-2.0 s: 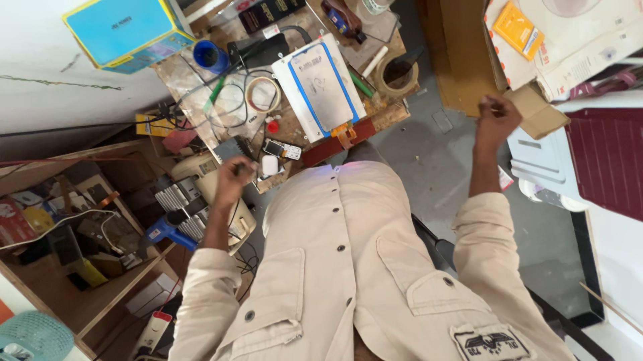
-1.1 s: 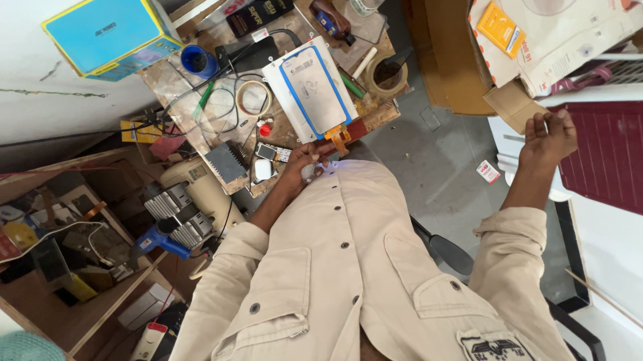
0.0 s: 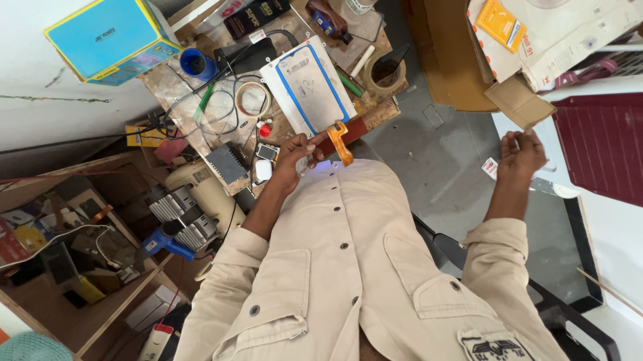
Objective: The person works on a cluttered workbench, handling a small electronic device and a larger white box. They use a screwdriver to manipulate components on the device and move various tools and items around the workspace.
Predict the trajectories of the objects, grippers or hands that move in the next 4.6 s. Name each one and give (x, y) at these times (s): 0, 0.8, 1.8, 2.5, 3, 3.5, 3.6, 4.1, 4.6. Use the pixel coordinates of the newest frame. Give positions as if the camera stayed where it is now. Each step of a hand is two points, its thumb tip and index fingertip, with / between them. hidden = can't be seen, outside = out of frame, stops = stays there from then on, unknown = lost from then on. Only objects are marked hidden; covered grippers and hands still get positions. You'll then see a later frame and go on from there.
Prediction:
small translucent wire spool: (303, 163) hidden (217, 130) (97, 101) (72, 119) (115, 131) (114, 130) (141, 138) (203, 153)
left hand: (311, 147)/(300, 153) (299, 149)/(293, 159) (238, 125)/(224, 129) (114, 100)/(102, 103) (90, 116)/(79, 120) (135, 122)/(122, 129) (133, 123)/(120, 132) (157, 132)/(152, 131) (274, 142)/(271, 149)
right hand: (530, 129)/(530, 129) (563, 123)/(562, 126) (390, 177)/(389, 175) (322, 172)/(323, 166) (321, 164)/(317, 157) (294, 182)/(291, 176) (295, 181)/(289, 174) (381, 160)/(375, 156) (472, 126)/(469, 120)

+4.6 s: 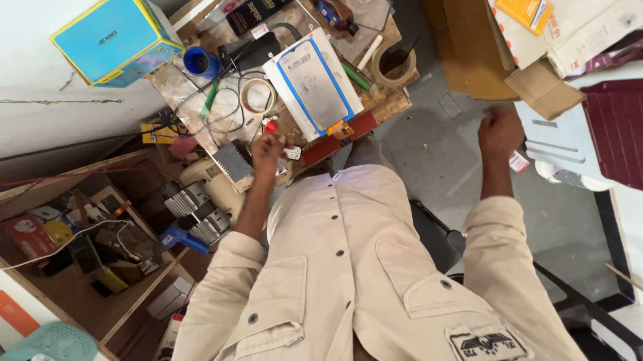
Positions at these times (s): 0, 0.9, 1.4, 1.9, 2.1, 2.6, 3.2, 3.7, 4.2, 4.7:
small translucent wire spool: (212, 149) (313, 173) (304, 153) (300, 130) (311, 133) (307, 157) (306, 155) (305, 150) (310, 146) (312, 145)
orange flex cable of the phone screen: (340, 132) (338, 138) (324, 105) (340, 133) (344, 134) (342, 136) (343, 146) (319, 108) stops
left hand: (283, 137)/(280, 144) (314, 160)/(318, 155) (308, 135)/(300, 136) (304, 139)/(300, 137) (318, 143)/(310, 139) (309, 158)/(318, 146) (318, 160)/(311, 157) (311, 154)/(303, 151) (309, 146)/(331, 121) (310, 150)/(331, 124)
right hand: (490, 117)/(487, 111) (416, 230)/(410, 223) (426, 208)/(419, 206) (443, 206)/(437, 200) (444, 206)/(437, 200) (463, 180)/(460, 177) (534, 137)/(532, 128) (498, 157)/(496, 153) (511, 170)/(510, 163) (636, 181)/(630, 160)

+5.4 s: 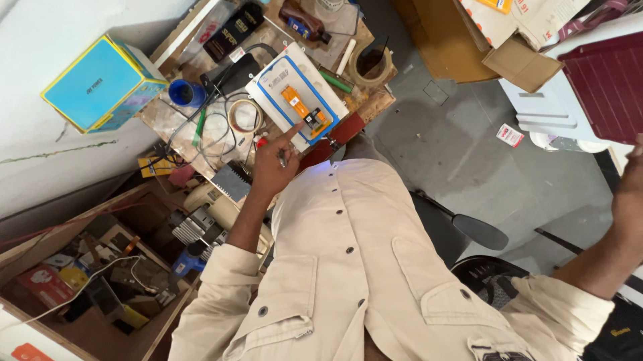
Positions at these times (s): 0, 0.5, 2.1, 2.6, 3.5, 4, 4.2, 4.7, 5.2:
small translucent wire spool: (282, 158) (245, 203) hidden hidden hidden hidden hidden hidden hidden
orange flex cable of the phone screen: (305, 110) (323, 156) stops
left hand: (295, 154)/(298, 132) (271, 209)/(252, 209) (161, 65)/(158, 68) (165, 94)/(162, 104) (162, 126)/(158, 125) (208, 137)/(200, 137) (236, 135)/(233, 132) (207, 190)/(204, 185) (218, 219)/(215, 214)
right hand: (633, 179)/(623, 168) (631, 133)/(630, 125) (396, 80)/(392, 74) (392, 75)/(386, 71) (353, 91)/(344, 86) (410, 145)/(406, 140) (444, 149)/(441, 144) (404, 134)/(400, 128) (388, 76)/(382, 72)

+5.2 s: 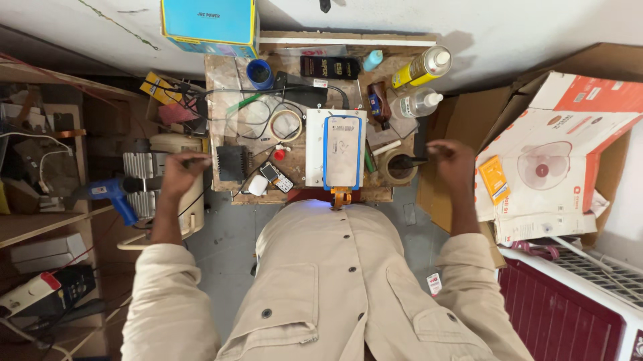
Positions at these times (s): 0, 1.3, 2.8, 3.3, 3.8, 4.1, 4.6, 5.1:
left hand: (207, 161)/(208, 155) (192, 223)/(197, 206) (175, 266)/(174, 248) (268, 175)/(283, 149) (234, 184)/(246, 158) (161, 261)/(166, 232) (183, 218)/(192, 190) (290, 159)/(321, 136)
right hand: (432, 152)/(431, 146) (392, 156)/(393, 150) (375, 130)/(374, 122) (520, 203)/(524, 193) (476, 187)/(478, 181) (385, 140)/(385, 132) (419, 175)/(420, 169) (522, 255)/(526, 249)

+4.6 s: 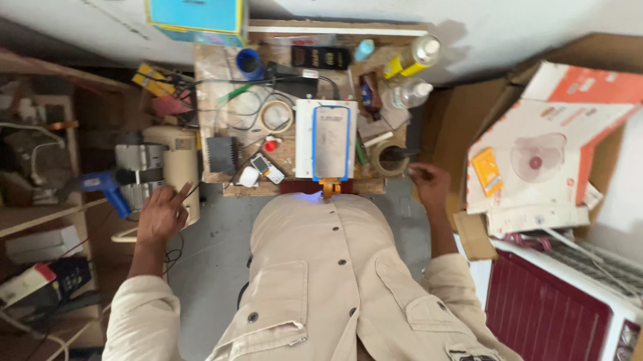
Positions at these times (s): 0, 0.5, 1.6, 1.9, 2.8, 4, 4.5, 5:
left hand: (181, 210)/(190, 183) (286, 153)/(316, 131) (173, 169)/(188, 146) (299, 161)/(314, 138) (133, 224)/(136, 203) (211, 179)/(224, 157) (141, 248)/(146, 224) (222, 240)/(230, 211)
right hand: (410, 172)/(411, 166) (507, 248)/(511, 243) (423, 188)/(425, 185) (503, 256)/(511, 254) (374, 148)/(373, 144) (438, 213)/(438, 208) (374, 144)/(374, 141) (461, 127)/(463, 121)

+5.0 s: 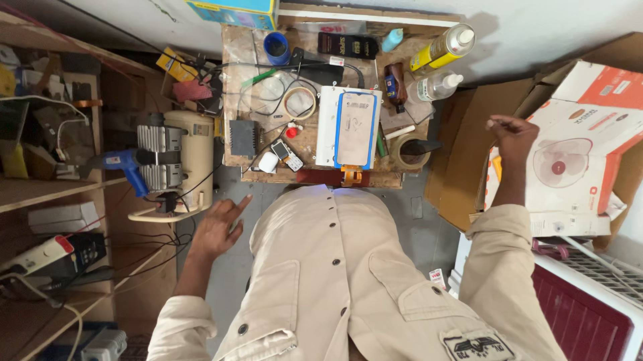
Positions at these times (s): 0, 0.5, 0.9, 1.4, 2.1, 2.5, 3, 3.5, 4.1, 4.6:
left hand: (239, 222)/(248, 194) (188, 270)/(193, 243) (219, 198)/(228, 171) (281, 161)/(298, 142) (180, 174)/(189, 151) (307, 159)/(326, 142) (210, 181)/(224, 158) (185, 177)/(199, 154) (287, 162)/(310, 140) (129, 201)/(137, 167)
right hand: (489, 123)/(493, 117) (393, 138)/(393, 132) (455, 190)/(458, 185) (503, 242)/(508, 237) (418, 179)/(420, 173) (522, 266)/(527, 261) (456, 199)/(456, 196) (425, 186)/(428, 182) (545, 253)/(549, 251) (394, 175)/(397, 171)

